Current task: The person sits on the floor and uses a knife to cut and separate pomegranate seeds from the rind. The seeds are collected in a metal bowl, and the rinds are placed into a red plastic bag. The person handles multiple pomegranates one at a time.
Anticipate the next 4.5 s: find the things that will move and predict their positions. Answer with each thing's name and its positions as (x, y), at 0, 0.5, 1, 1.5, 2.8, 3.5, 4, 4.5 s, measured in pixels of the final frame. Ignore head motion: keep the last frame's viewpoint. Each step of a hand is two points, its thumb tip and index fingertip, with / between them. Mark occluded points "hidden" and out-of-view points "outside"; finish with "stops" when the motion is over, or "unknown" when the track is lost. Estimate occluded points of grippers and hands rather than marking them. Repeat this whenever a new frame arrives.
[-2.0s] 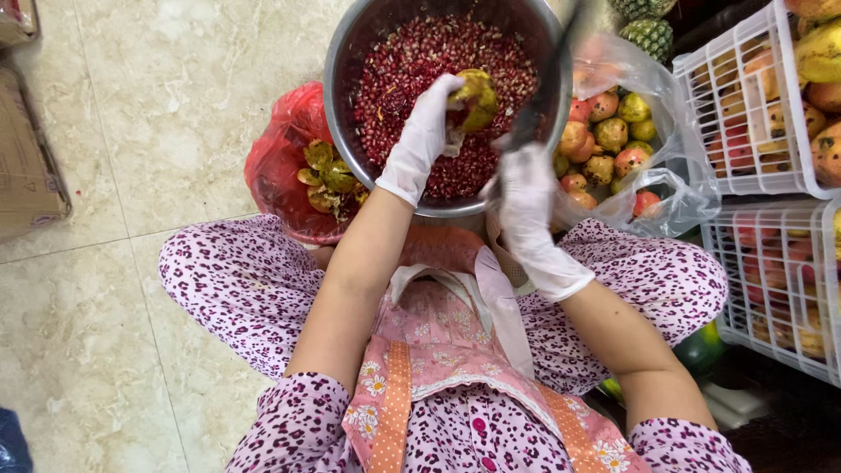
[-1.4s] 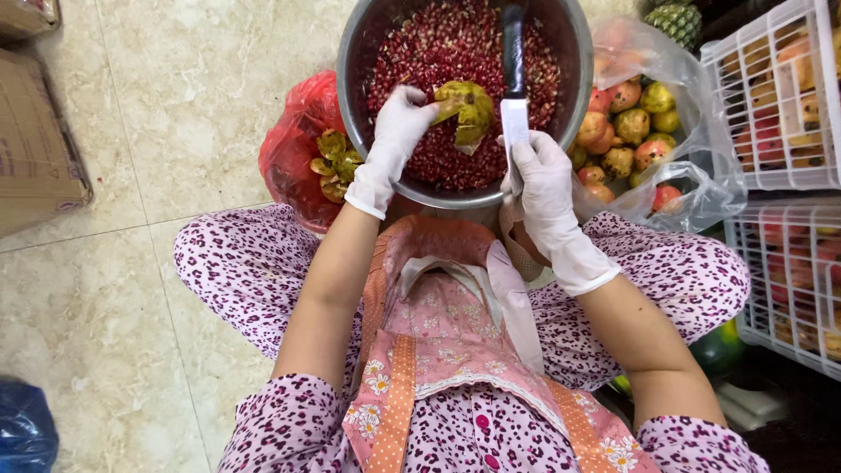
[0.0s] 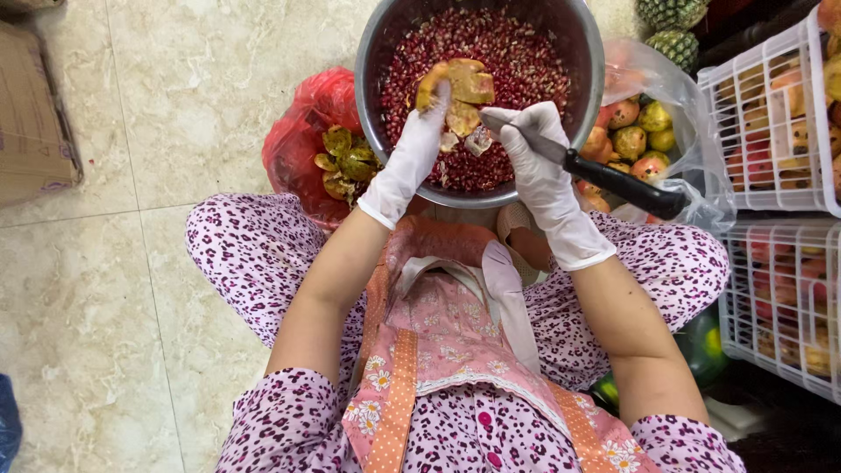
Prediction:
black-handled knife: (578, 163) (539, 179) (527, 175) (521, 179) (549, 173) (526, 182) (568, 153) (577, 141)
large yellow-green pomegranate rind: (457, 96) (454, 96) (463, 108) (467, 113) (476, 122) (468, 147) (467, 150) (470, 165)
left hand: (438, 82)/(464, 91) (444, 90)/(446, 83) (451, 107)/(447, 95) (454, 116)/(447, 94) (472, 124)/(476, 111) (462, 111)/(472, 119) (454, 111)/(455, 121) (466, 135)/(472, 121)
right hand: (503, 129)/(513, 123) (472, 155)/(484, 150) (475, 143)/(487, 143) (468, 158)/(481, 156) (491, 135)/(501, 130) (495, 138)/(503, 133) (522, 112)/(531, 113) (507, 128)/(510, 132)

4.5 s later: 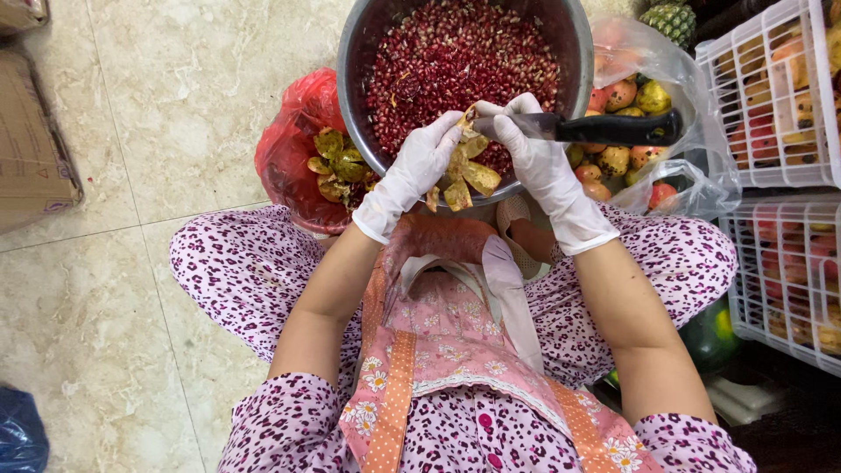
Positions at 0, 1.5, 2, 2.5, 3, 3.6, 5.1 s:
black-handled knife: (572, 129) (560, 109) (559, 130) (563, 129) (557, 140) (553, 138) (548, 154)
large yellow-green pomegranate rind: (464, 160) (334, 150) (343, 164) stops
small pale pomegranate piece: hidden (478, 132) (463, 128) (454, 132) (457, 131) (455, 138) (461, 129)
left hand: (458, 129)/(463, 115) (314, 151)/(300, 138) (460, 138)/(460, 123) (446, 136)/(458, 132) (453, 134)/(457, 127) (450, 125)/(456, 132) (465, 142)/(462, 124)
right hand: (498, 120)/(502, 124) (503, 126)/(509, 129) (495, 125)/(500, 125) (505, 119)/(502, 123) (491, 128)/(493, 132) (488, 129)/(491, 134) (487, 136)/(487, 136)

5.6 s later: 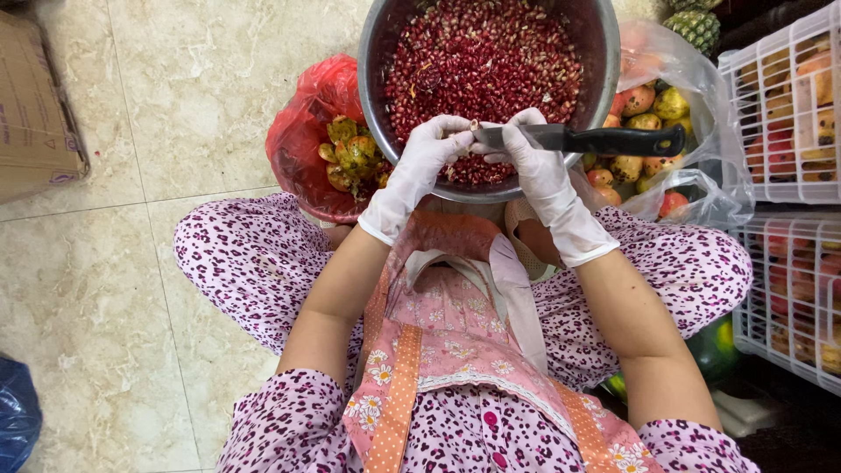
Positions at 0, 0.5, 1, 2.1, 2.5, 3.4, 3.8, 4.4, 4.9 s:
black-handled knife: (573, 138) (569, 140) (542, 97) (518, 76) (525, 48) (527, 82) (502, 84) (512, 74) (505, 77)
small pale pomegranate piece: (473, 127) (471, 124) (487, 116) (474, 113) (479, 91) (454, 111) stops
left hand: (469, 134)/(473, 123) (472, 134)/(470, 126) (479, 133)/(482, 125) (490, 123)/(483, 110) (493, 98)/(482, 85) (446, 103)/(454, 95) (454, 113)/(466, 95) (454, 127)/(468, 88) (453, 112)/(466, 87)
right hand: (510, 125)/(507, 132) (504, 128)/(506, 129) (514, 106)/(501, 109) (490, 101)/(489, 101) (494, 77)/(495, 78) (487, 103)/(486, 87) (482, 109)/(484, 113) (493, 96)/(497, 108) (487, 100)/(490, 106)

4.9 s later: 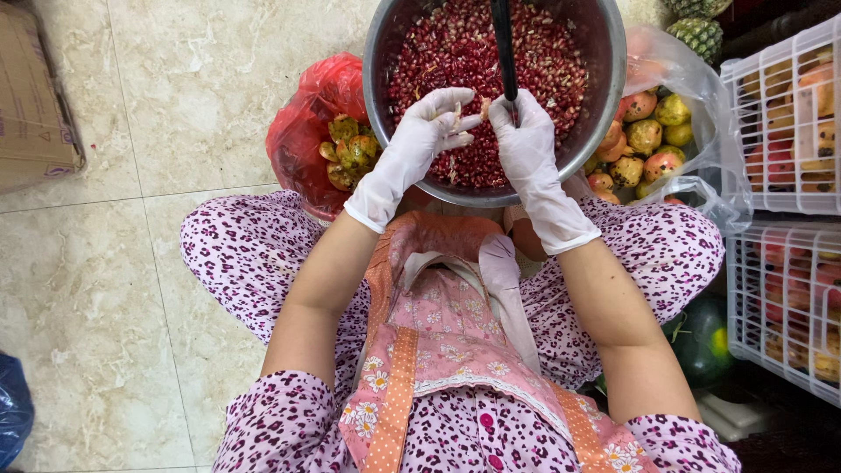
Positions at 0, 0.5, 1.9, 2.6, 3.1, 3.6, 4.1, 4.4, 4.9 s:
black-handled knife: (509, 81) (492, 84) (566, 92) (523, 105) (528, 101) (524, 101) (531, 95) (522, 97) (509, 100)
small pomegranate chunk with yellow skin: hidden hidden (433, 81) (477, 117) (483, 115) (482, 111) (482, 106) stops
left hand: (456, 115)/(469, 90) (447, 91)/(477, 96) (447, 93)/(433, 58) (471, 120)/(479, 98) (474, 115)/(478, 103) (479, 117)/(481, 87) (485, 118)/(484, 88) (488, 119)/(488, 89) (475, 115)/(480, 84)
right hand: (491, 104)/(493, 110) (477, 111)/(481, 117) (523, 102)/(525, 79) (490, 120)/(489, 111) (495, 113)/(494, 117) (490, 112)/(490, 111) (489, 110)/(487, 109) (488, 113)/(485, 112) (479, 115)/(475, 118)

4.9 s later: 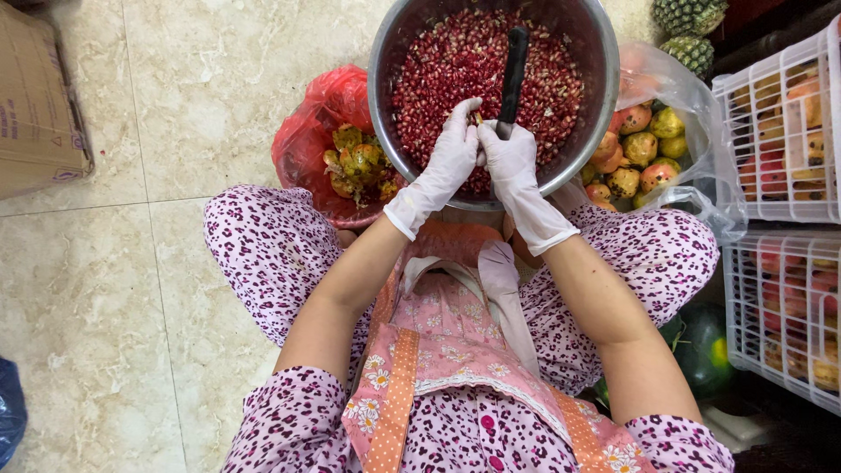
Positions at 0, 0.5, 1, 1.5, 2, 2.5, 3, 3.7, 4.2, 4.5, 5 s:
black-handled knife: (509, 110) (509, 114) (519, 113) (483, 122) (485, 119) (483, 122) (483, 121) (493, 118) (499, 116) (500, 116) (516, 107)
small pomegranate chunk with yellow skin: (476, 120) (471, 141) (476, 119) (461, 125) (456, 124) (467, 144) (470, 150) (474, 149) (476, 145) (471, 139) (486, 128)
left hand: (475, 125)/(480, 95) (472, 112)/(476, 125) (481, 127)/(486, 119) (471, 135)/(475, 129) (464, 128)/(465, 126) (466, 126)/(468, 138) (467, 124)/(470, 144) (469, 127)/(474, 146) (467, 124)/(473, 141) (458, 120)/(465, 135) (473, 124)/(480, 121)
right hand: (479, 125)/(475, 128) (481, 132)/(480, 133) (486, 127)/(491, 124) (477, 136)/(480, 121) (479, 131)/(483, 112) (474, 133)/(475, 126) (471, 131)/(474, 134) (476, 125)/(472, 141) (480, 126)/(481, 141) (482, 130)/(483, 138) (486, 126)/(489, 116)

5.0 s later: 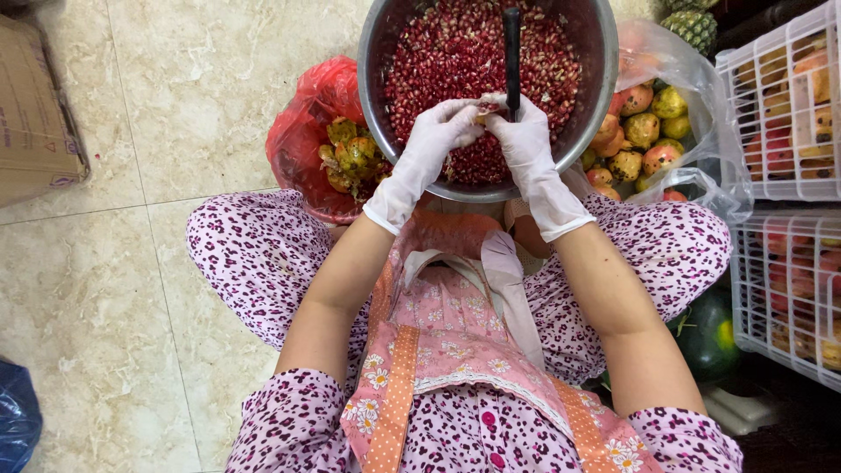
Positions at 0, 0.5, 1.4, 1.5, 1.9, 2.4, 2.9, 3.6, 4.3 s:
black-handled knife: (513, 92) (503, 96) (508, 91) (498, 100) (494, 98) (487, 103) (498, 97) (493, 102) (561, 110)
small pomegranate chunk with yellow skin: (482, 116) (473, 109) (473, 113) (474, 116) (472, 125) (471, 121) (467, 116) (467, 112) (444, 102)
left hand: (469, 112)/(476, 108) (468, 128)/(469, 100) (473, 135)/(473, 111) (472, 138)/(473, 114) (475, 141)/(475, 128) (474, 135)/(473, 127) (471, 124)/(474, 120) (465, 123)/(469, 116) (440, 105)/(443, 97)
right hand: (483, 113)/(486, 103) (486, 116)/(485, 100) (487, 106)/(486, 96) (479, 118)/(481, 105) (479, 120)/(480, 110) (476, 123)/(475, 112) (478, 121)/(476, 117) (472, 127)/(475, 117) (514, 105)/(509, 84)

